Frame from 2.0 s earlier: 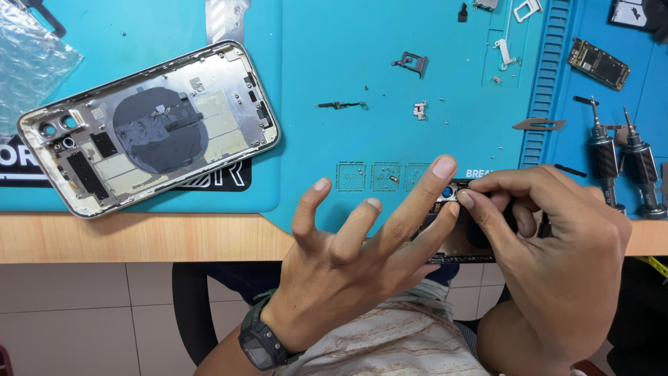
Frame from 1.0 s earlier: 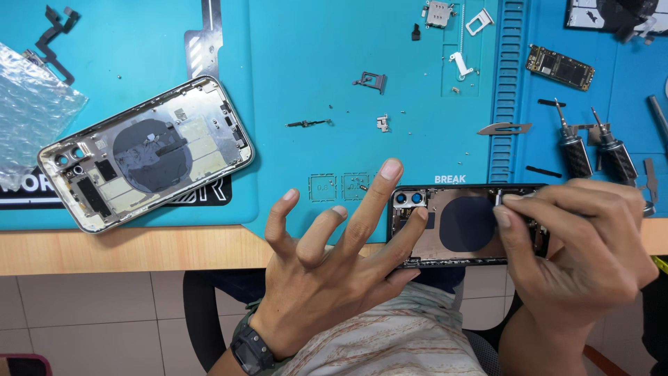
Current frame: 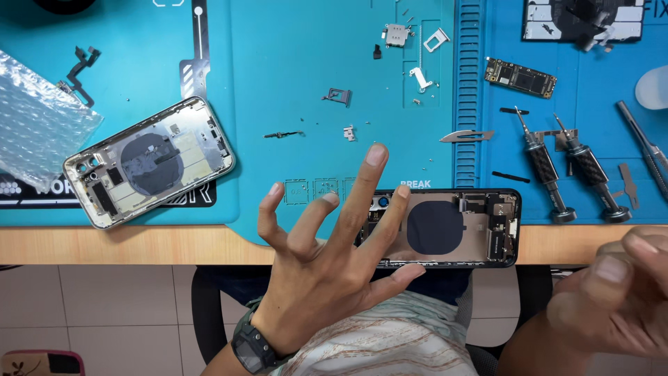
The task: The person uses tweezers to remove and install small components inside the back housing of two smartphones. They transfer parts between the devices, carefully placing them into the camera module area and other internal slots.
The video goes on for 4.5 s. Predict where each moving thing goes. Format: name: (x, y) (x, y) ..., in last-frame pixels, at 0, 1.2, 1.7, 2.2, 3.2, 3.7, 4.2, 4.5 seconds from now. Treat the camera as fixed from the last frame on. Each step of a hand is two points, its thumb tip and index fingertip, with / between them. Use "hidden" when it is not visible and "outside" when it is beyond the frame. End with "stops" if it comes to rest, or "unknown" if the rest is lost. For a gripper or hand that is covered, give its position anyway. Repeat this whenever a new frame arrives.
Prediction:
dark blue phone back housing: (438, 228) (435, 239) (403, 187) outside (146, 10) stops
silver-white phone back housing: (149, 163) (149, 163) (149, 163) (149, 163) (155, 162) (161, 155) (361, 269) (440, 248)
slim metal tweezer-like pry tool: (647, 149) (647, 149) (647, 149) (647, 149) (650, 160) (636, 204) (617, 261) (603, 303)
left hand: (433, 267)/(404, 195) (431, 267)/(453, 205) (433, 229)/(403, 115) (240, 30)/outside (212, 230)/(128, 125) (185, 196)/(100, 126) (374, 344)/(315, 218) (476, 301)/(437, 187)
right hand: (616, 254)/(627, 237) (581, 209)/(580, 193) (594, 206)/(603, 186) (579, 207)/(591, 184) (659, 181)/outside unknown

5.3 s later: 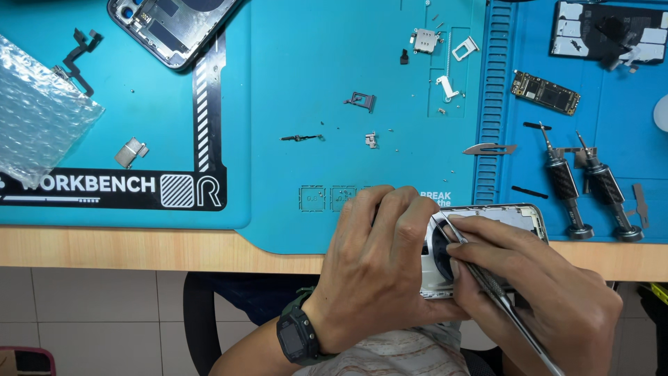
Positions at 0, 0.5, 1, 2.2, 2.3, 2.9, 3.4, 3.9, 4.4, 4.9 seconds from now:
silver-white phone back housing: (459, 252) (437, 251) (423, 243) (430, 246) (431, 245) (450, 256) (452, 278) (449, 280) (451, 278) (450, 273)
slim metal tweezer-like pry tool: (499, 298) (547, 283) (527, 260) (541, 229) (540, 226) (524, 209) (530, 213) (536, 238) (546, 258) (533, 265)
left hand: (473, 273)/(432, 206) (476, 298)/(436, 213) (469, 295)/(431, 210) (472, 298)/(439, 211) (474, 297)/(442, 206) (480, 304)/(428, 238) (482, 311)/(426, 244) (485, 313)/(423, 240) stops
right hand: (454, 266)/(455, 251) (488, 274)/(480, 231) (451, 245)/(452, 232) (471, 231)/(464, 211) (470, 224)/(467, 211) (454, 215)/(457, 210) (454, 217)/(456, 212) (463, 235)/(462, 224) (478, 254)/(476, 244) (471, 261)/(468, 248)

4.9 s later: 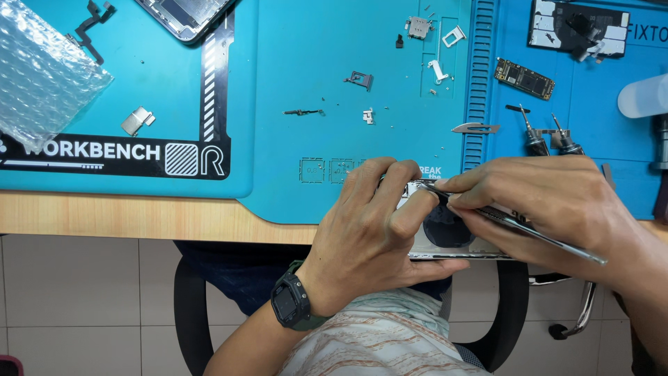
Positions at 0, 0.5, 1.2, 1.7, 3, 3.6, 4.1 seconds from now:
slim metal tweezer-like pry tool: (517, 225) (531, 206) (529, 216) (530, 218) (543, 211) (624, 191) (621, 300)
left hand: (470, 267)/(420, 202) (468, 266)/(423, 201) (469, 265)/(430, 193) (471, 264)/(433, 189) (473, 268)/(433, 192) (479, 267)/(434, 190) (488, 261)/(439, 169)
right hand: (461, 226)/(458, 212) (461, 206)/(468, 204) (459, 214)/(466, 207) (459, 215)/(469, 208) (466, 210)/(471, 207) (573, 160)/(576, 147) (583, 260)/(571, 241)

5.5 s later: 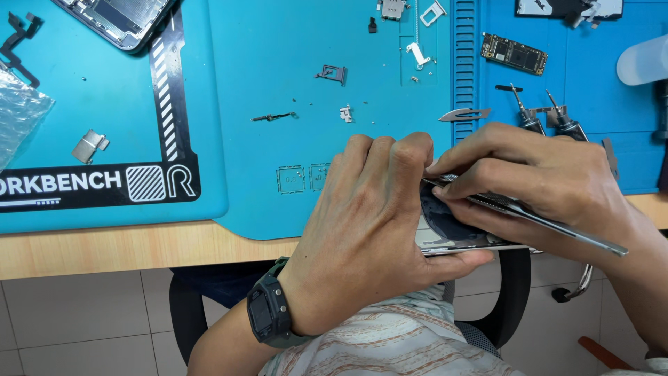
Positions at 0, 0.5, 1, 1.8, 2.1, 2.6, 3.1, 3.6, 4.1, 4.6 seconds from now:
slim metal tweezer-like pry tool: (527, 215) (519, 232) (525, 223) (523, 229) (525, 229) (525, 229) (518, 236) (514, 232) (515, 229) (521, 219)
left hand: (488, 254)/(429, 160) (487, 258)/(433, 155) (486, 255)/(425, 160) (486, 258)/(424, 170) (484, 260)/(425, 170) (483, 259)/(423, 172) (483, 257)/(424, 170) (483, 259)/(421, 173) (477, 261)/(417, 174) (479, 263)/(416, 181)
right hand: (453, 204)/(444, 190) (460, 213)/(426, 186) (466, 218)/(442, 201) (459, 224)/(448, 211) (467, 227)/(445, 211) (463, 224)/(446, 209) (469, 224)/(439, 202) (463, 218)/(439, 186) (468, 217)/(433, 190) (463, 215)/(445, 198)

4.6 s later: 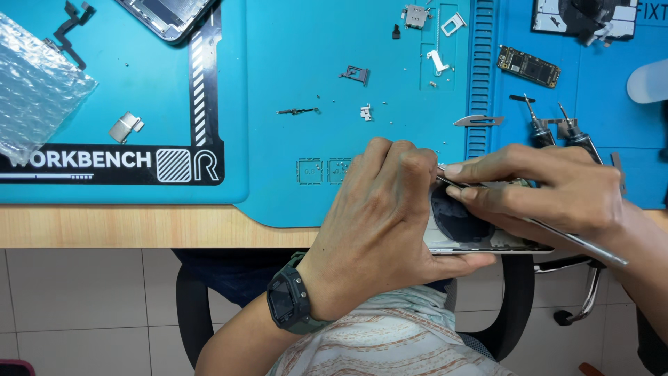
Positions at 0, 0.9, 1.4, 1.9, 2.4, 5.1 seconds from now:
silver-white phone back housing: (454, 214) (446, 218) (443, 219) (448, 221) (449, 224) (141, 147)
slim metal tweezer-like pry tool: (532, 220) (485, 214) (466, 211) (454, 190) (448, 189) (663, 253)
left hand: (489, 259)/(433, 177) (487, 261)/(433, 188) (483, 266)/(420, 202) (482, 266)/(422, 199) (474, 292)/(410, 215) (141, 193)/(58, 124)
right hand: (475, 215)/(459, 196) (440, 180)/(440, 164) (430, 185)/(430, 168) (428, 190)/(437, 175) (422, 190)/(436, 176) (653, 190)/(641, 198)

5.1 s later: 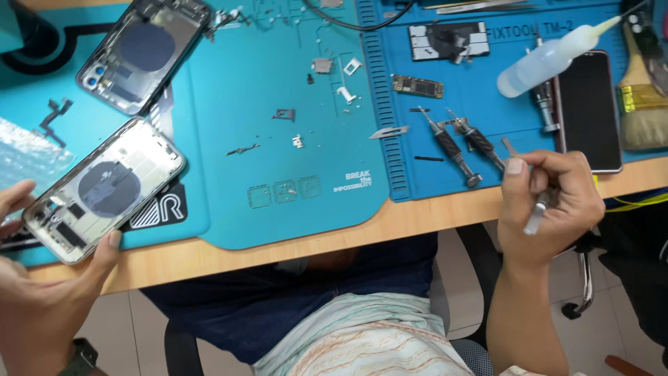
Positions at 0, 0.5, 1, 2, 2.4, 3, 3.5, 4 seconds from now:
silver-white phone back housing: (104, 189) (89, 171) (95, 177) stops
slim metal tweezer-like pry tool: (543, 203) (562, 212) (552, 190) (521, 206) (527, 203) (534, 200) (527, 200) (530, 194)
left hand: (106, 228)/(29, 177) (64, 216)/(36, 235) (108, 208)/(77, 225) (147, 200)/(128, 208) (155, 191)/(132, 207) (234, 160)/(218, 141) (249, 94)/(264, 75) (233, 80)/(259, 66)
right hand: (520, 154)/(520, 163) (552, 173)/(549, 179) (548, 150)/(549, 159) (501, 161)/(509, 188) unknown

